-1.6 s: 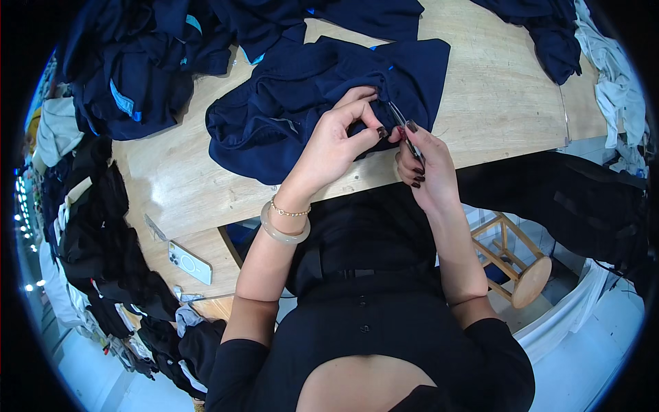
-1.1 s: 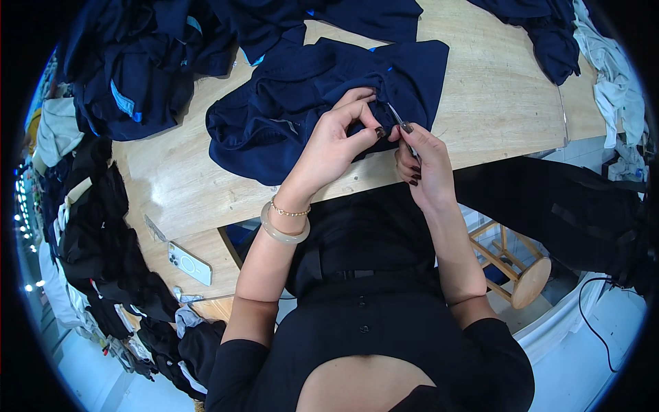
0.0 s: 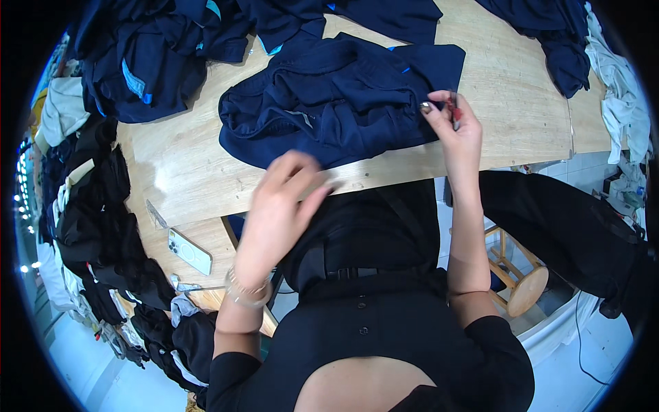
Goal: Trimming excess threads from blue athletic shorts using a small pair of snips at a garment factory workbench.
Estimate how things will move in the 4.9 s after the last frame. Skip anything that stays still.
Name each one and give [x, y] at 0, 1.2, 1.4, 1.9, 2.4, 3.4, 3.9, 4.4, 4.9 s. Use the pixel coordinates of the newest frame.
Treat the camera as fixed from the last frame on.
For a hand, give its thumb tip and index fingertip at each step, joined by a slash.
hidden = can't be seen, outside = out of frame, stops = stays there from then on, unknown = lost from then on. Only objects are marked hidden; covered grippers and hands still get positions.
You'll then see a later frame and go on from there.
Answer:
navy blue athletic shorts: [338, 103] [335, 102] [336, 103] [330, 106] [303, 117] [321, 109] [322, 110] [322, 110] [311, 110]
red-handled thread snips: [452, 106] [447, 65] [448, 67] [450, 66] [408, 45] [247, 122] [245, 120] [245, 120] [383, 48]
left hand: [329, 192]/[323, 180] [212, 126]/[226, 121] [218, 117]/[231, 115] [216, 121]/[221, 119] [196, 125]/[205, 122] [210, 99]/[221, 99] [210, 100]/[220, 101] [210, 101]/[220, 100] [184, 203]/[187, 203]
right hand: [423, 105]/[429, 102] [432, 68]/[433, 78] [432, 68]/[433, 78] [438, 73]/[437, 78] [402, 55]/[397, 39] [246, 126]/[256, 118] [245, 125]/[253, 117] [246, 125]/[253, 117] [380, 60]/[376, 56]

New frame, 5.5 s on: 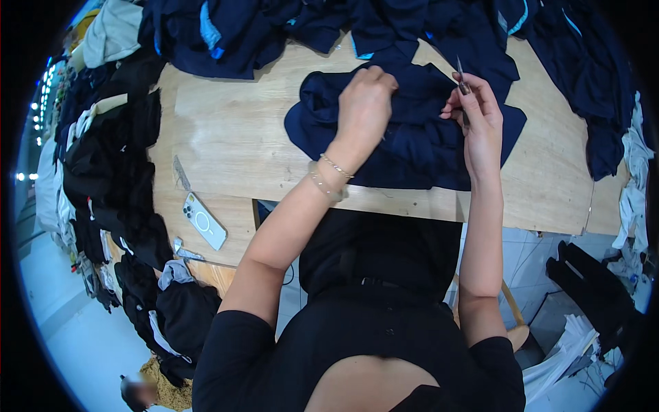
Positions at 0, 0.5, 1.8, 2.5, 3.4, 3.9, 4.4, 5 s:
red-handled thread snips: [462, 82] [463, 81] [430, 98] [440, 89] [434, 86] [429, 83] [462, 80] [438, 78]
left hand: [391, 87]/[392, 84] [391, 90]/[389, 85] [392, 89]/[400, 79] [405, 95]/[404, 78] [399, 81]/[399, 76] [399, 78]/[397, 76] [395, 88]/[390, 69] [387, 78]/[401, 71]
right hand: [463, 85]/[454, 76] [462, 86]/[456, 76] [433, 105]/[432, 105] [443, 92]/[435, 90] [439, 87]/[448, 82] [428, 84]/[439, 78] [446, 79]/[450, 70] [421, 78]/[418, 67]

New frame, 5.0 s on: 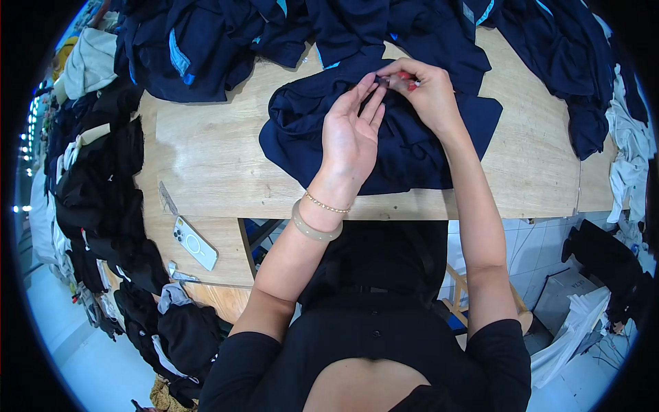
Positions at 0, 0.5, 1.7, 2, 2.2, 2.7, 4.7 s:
red-handled thread snips: [406, 79] [428, 53] [499, 88] [516, 100] [496, 100] [454, 70] [471, 102]
left hand: [352, 87]/[367, 78] [325, 84]/[365, 77] [343, 147]/[345, 147] [238, 141]/[232, 114] [234, 120]/[215, 94] [408, 114]/[400, 96] [407, 115]/[410, 117]
right hand: [388, 82]/[384, 71] [409, 66]/[415, 50] [479, 84]/[473, 83] [494, 96]/[486, 92] [477, 98]/[469, 97] [434, 79]/[433, 83] [476, 111]/[463, 116]

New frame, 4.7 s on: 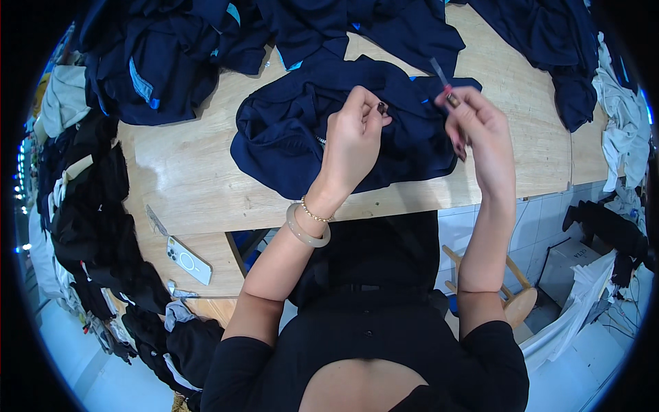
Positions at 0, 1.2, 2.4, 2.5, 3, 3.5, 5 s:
navy blue athletic shorts: [355, 124] [350, 126] [346, 125] [346, 124] [346, 125] [336, 132] [342, 130]
red-handled thread snips: [446, 87] [405, 120] [406, 115] [411, 117] [416, 79] [421, 83] [508, 101]
left hand: [380, 107]/[383, 109] [381, 117]/[379, 119] [380, 117]/[379, 116] [373, 122]/[371, 122] [298, 107]/[292, 104] [228, 143]/[227, 139] [260, 223]/[260, 221]
right hand: [452, 96]/[438, 102] [410, 127]/[407, 135] [410, 123]/[410, 130] [416, 125]/[414, 133] [423, 92]/[409, 91] [415, 95]/[408, 81] [500, 88]/[491, 93]

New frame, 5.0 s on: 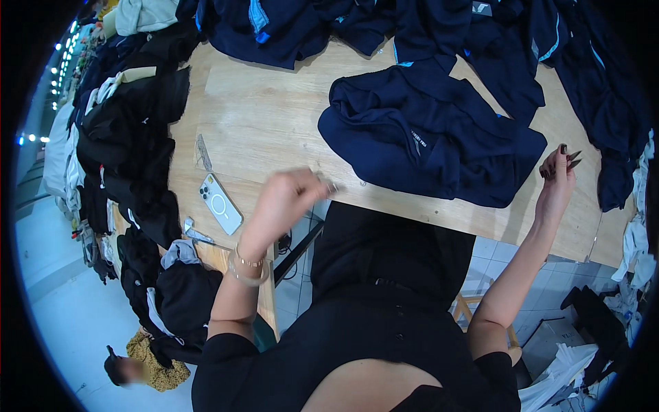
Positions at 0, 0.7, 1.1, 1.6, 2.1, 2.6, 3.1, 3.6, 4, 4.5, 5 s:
navy blue athletic shorts: [429, 136] [424, 133] [436, 137] [435, 136] [431, 124] [447, 127] [449, 135] [439, 134] [431, 134] [437, 140] [443, 138]
red-handled thread snips: [564, 163] [538, 132] [518, 136] [494, 130] [563, 131] [582, 155] [596, 178] [588, 170] [547, 143] [517, 128] [503, 137]
left hand: [322, 191]/[321, 190] [325, 102]/[326, 100] [333, 100]/[345, 101] [335, 87]/[344, 87] [295, 75]/[307, 65] [274, 61]/[288, 54] [256, 58]/[287, 49] [273, 62]/[300, 57] [338, 86]/[337, 80] [464, 111]/[469, 103] [472, 94]/[487, 77]
right hand: [561, 149]/[553, 151] [515, 121]/[508, 117] [504, 136]/[499, 144] [482, 139]/[478, 133] [557, 125]/[549, 115] [580, 162]/[582, 151] [591, 174]/[593, 158] [580, 165]/[580, 145] [539, 142]/[535, 131] [500, 126]/[493, 121] [483, 125]/[482, 112]

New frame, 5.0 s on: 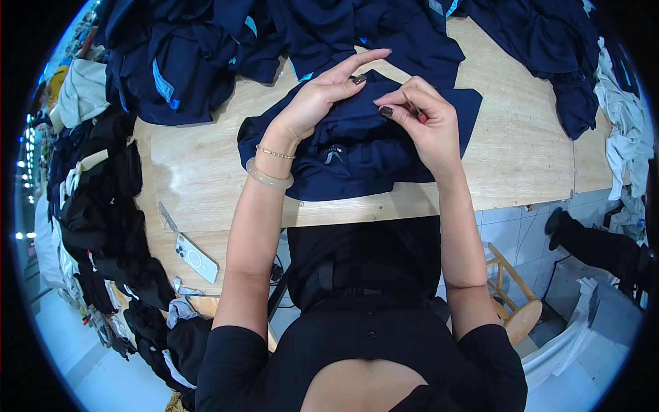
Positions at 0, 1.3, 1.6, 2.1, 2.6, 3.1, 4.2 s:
navy blue athletic shorts: [358, 135] [349, 136] [346, 138] [352, 135] [353, 133] [347, 25] [355, 96]
red-handled thread snips: [415, 110] [456, 105] [476, 106] [492, 112] [489, 92] hidden [591, 66]
left hand: [367, 81]/[383, 56] [266, 146]/[271, 137] [259, 155]/[260, 147] [245, 152]/[253, 135] [247, 136]/[253, 117] [96, 50]/[108, 19] [167, 104]/[160, 69]
right hand: [389, 107]/[383, 94] [448, 104]/[443, 108] [463, 110]/[460, 104] [484, 125]/[476, 97] [477, 102]/[474, 82] unknown

